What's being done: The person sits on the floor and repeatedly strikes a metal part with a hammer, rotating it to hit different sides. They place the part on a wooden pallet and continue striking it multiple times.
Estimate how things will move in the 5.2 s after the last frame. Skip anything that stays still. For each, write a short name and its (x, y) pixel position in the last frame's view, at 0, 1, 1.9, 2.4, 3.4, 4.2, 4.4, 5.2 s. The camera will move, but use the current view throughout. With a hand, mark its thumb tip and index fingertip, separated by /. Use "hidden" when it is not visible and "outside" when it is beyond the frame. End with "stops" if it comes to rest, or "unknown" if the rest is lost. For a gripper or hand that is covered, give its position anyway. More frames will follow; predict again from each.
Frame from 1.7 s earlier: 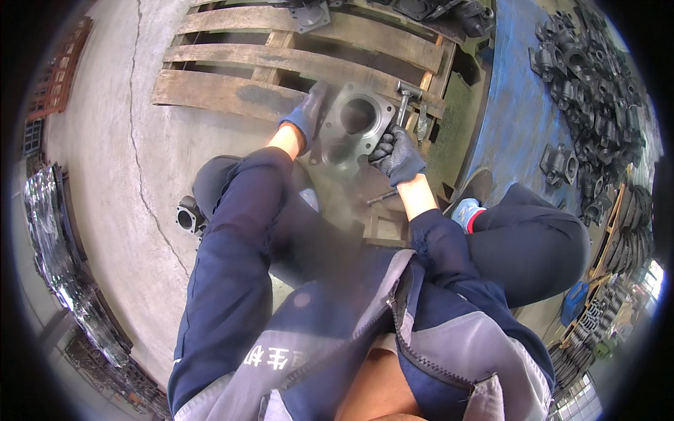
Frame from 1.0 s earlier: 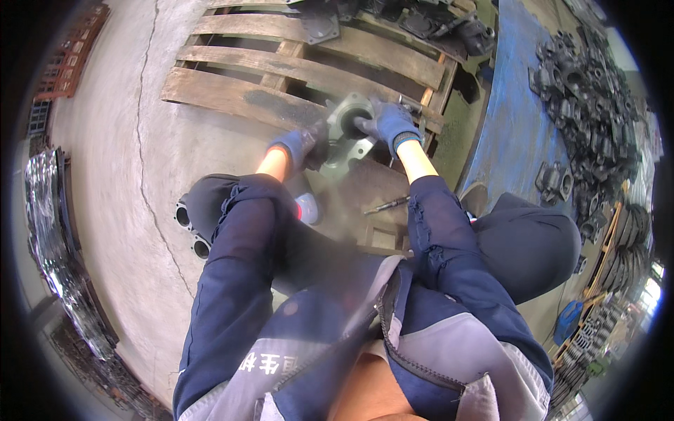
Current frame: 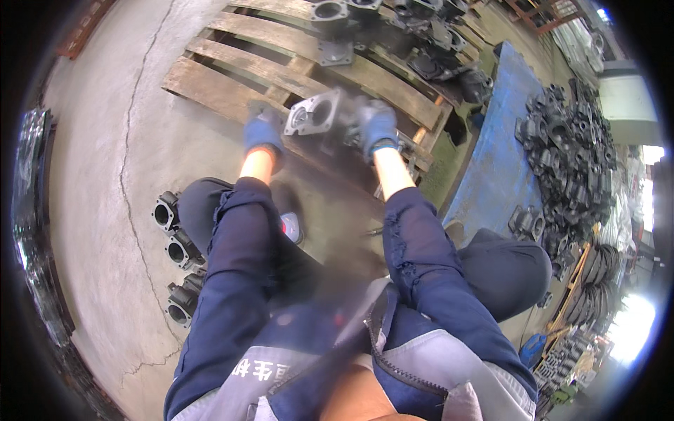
steel hammer with cylindrical head: (399, 150) (394, 153) (414, 137) (432, 101) (391, 117) (279, 66) (309, 56) outside
short round steel punch: hidden hidden hidden (261, 101) (272, 99) (291, 89) (293, 86) (323, 90)
left hand: (275, 108)/(276, 111) (374, 234)/(371, 230) (353, 204)/(352, 199) (271, 99)/(271, 91) (289, 95)/(290, 93) (299, 99)/(297, 84) (305, 102)/(301, 83) (321, 92)/(326, 89)
right hand: (361, 103)/(360, 106) (382, 167)/(384, 170) (405, 141)/(396, 142) (405, 128)/(401, 126) (377, 148)/(374, 153) (306, 104)/(303, 106) (321, 97)/(325, 104) outside

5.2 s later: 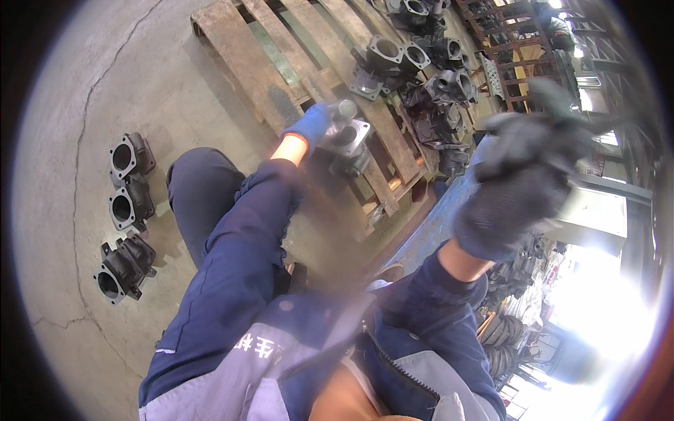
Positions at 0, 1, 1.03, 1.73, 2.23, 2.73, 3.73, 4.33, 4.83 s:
dark cast metal housing with machined flange: (348, 145) (348, 145) (348, 145) (348, 145) (348, 145) (348, 145) (338, 140) (323, 141) (334, 150)
steel hammer with cylindrical head: (574, 116) (397, 130) (397, 130) (586, 132) (415, 115) (413, 145) (410, 146) (420, 155) (417, 144)
short round steel punch: (344, 113) (326, 103) (326, 104) (337, 111) (311, 89) (309, 88) hidden hidden (297, 84)
left hand: (342, 114)/(346, 113) (319, 101)/(328, 98) (318, 101)/(326, 97) (325, 109)/(336, 109) (314, 104)/(315, 95) (319, 100)/(319, 92) (342, 156)/(344, 145) (354, 144)/(349, 141) (306, 93)/(307, 86)
right hand: (520, 130)/(509, 94) (389, 162)/(371, 171) (387, 162)/(370, 171) (479, 136)/(454, 93) (388, 149)/(380, 155) (387, 172)/(379, 180) (385, 175)/(380, 182) (394, 179)/(388, 187) (389, 174)/(385, 183)

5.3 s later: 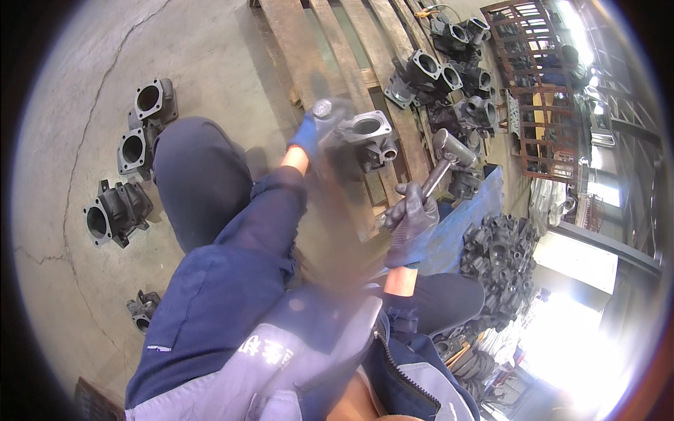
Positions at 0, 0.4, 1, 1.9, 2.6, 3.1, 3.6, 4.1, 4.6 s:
steel hammer with cylindrical head: (448, 158) (446, 156) (356, 130) (410, 139) (353, 135) (419, 152) (393, 126) (562, 115) (461, 120)
short round steel punch: (323, 112) (335, 114) (344, 113) (345, 123) (344, 113) (335, 111) (339, 108) (322, 91) (335, 94)
left hand: (341, 111)/(347, 108) (352, 125)/(352, 122) (353, 120)/(355, 113) (354, 130)/(357, 125) (353, 121)/(355, 117) (345, 112)/(347, 107) (344, 113)/(349, 112) (335, 98)/(333, 92) (346, 101)/(341, 95)
right hand: (413, 185)/(403, 191) (411, 188)/(400, 192) (365, 152)/(370, 146) (400, 179)/(386, 177) (361, 159)/(366, 155) (386, 186)/(389, 179) (388, 173)/(379, 165) (490, 189)/(466, 133) (434, 153)/(420, 157)

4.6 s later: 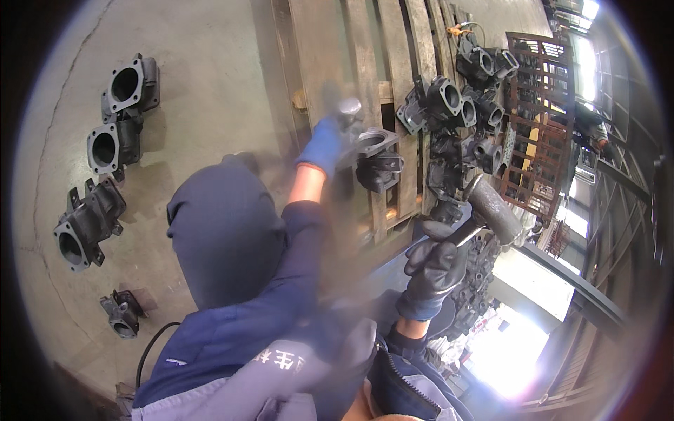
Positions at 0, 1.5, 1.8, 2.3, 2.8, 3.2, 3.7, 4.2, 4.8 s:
dark cast metal housing with machined flange: (375, 158) (375, 158) (375, 158) (375, 158) (375, 158) (375, 158) (375, 158) (375, 158) (363, 171)
steel hammer with cylindrical head: (487, 216) (470, 217) (478, 207) (456, 196) (409, 138) (444, 178) (371, 248) (376, 242) (387, 261)
short round steel punch: (349, 112) (309, 110) (331, 111) (355, 122) (354, 116) (329, 97) hidden hidden hidden
left hand: (360, 125)/(354, 112) (327, 120)/(326, 110) (342, 127)/(342, 121) (355, 138)/(354, 129) (349, 132)/(352, 125) (349, 102)/(351, 93) (318, 235)/(309, 230) (359, 191)/(349, 184) (365, 173)/(369, 152)
right hand: (454, 252)/(432, 228) (446, 235)/(419, 225) (444, 216)/(420, 211) (417, 237)/(409, 217) (393, 164)/(407, 156) (405, 210)/(404, 202) (335, 242)/(327, 243) (323, 227)/(319, 233) (316, 228)/(316, 227)

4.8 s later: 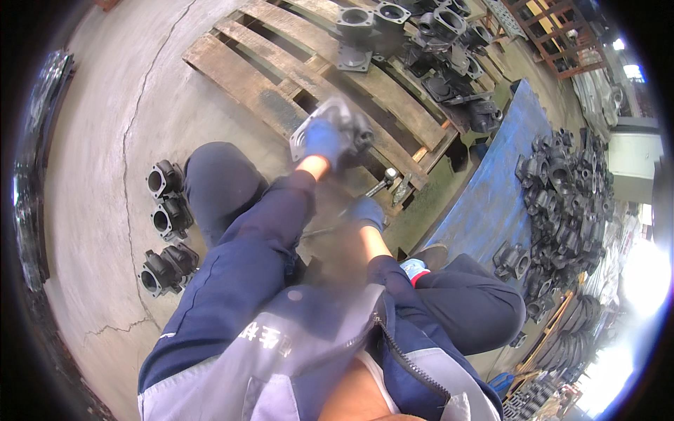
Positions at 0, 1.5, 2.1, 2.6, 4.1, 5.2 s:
dark cast metal housing with machined flange: (337, 131) (347, 135) (352, 142) (387, 54) stops
left hand: (344, 131)/(334, 113) (356, 157)/(362, 149) (340, 127)/(332, 123) (314, 76)/(312, 67) (335, 88)/(336, 68) (317, 40)/(317, 40)
right hand: (354, 207)/(358, 207) (375, 159)/(368, 163) (381, 141)/(377, 136) (387, 47)/(390, 45) (463, 281)/(465, 279) (510, 255)/(512, 262)

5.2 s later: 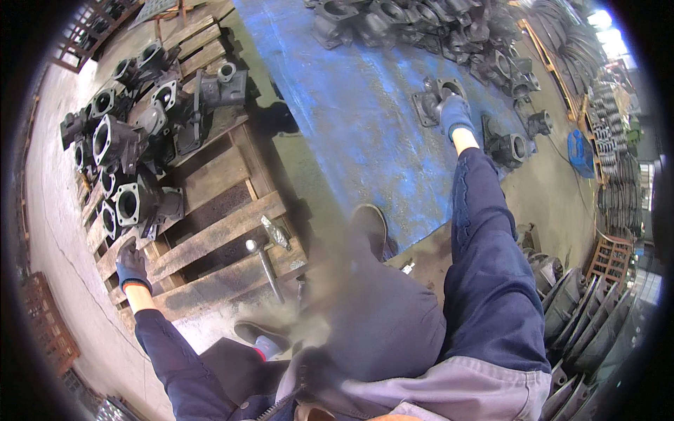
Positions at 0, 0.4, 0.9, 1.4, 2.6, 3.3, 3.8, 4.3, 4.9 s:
dark cast metal housing with square flange: (437, 102) (426, 122) (264, 193) (213, 281) (228, 256) (194, 265) (203, 282) (216, 288) (214, 273)
left hand: (130, 247)/(132, 241) (146, 300)/(146, 286) (134, 301)/(131, 291) (130, 317)/(127, 308) (208, 284)/(213, 279) (179, 311)/(149, 288) (167, 321)/(187, 302) (197, 320)/(193, 308) (160, 316)/(187, 298)
right hand: (434, 95)/(446, 94) (418, 107)/(429, 110) (251, 155)/(252, 157) (235, 297)/(232, 289) (245, 231)/(242, 231) (212, 246)/(221, 245) (213, 244)/(220, 224) (219, 256)/(228, 253) (233, 223)/(238, 211)

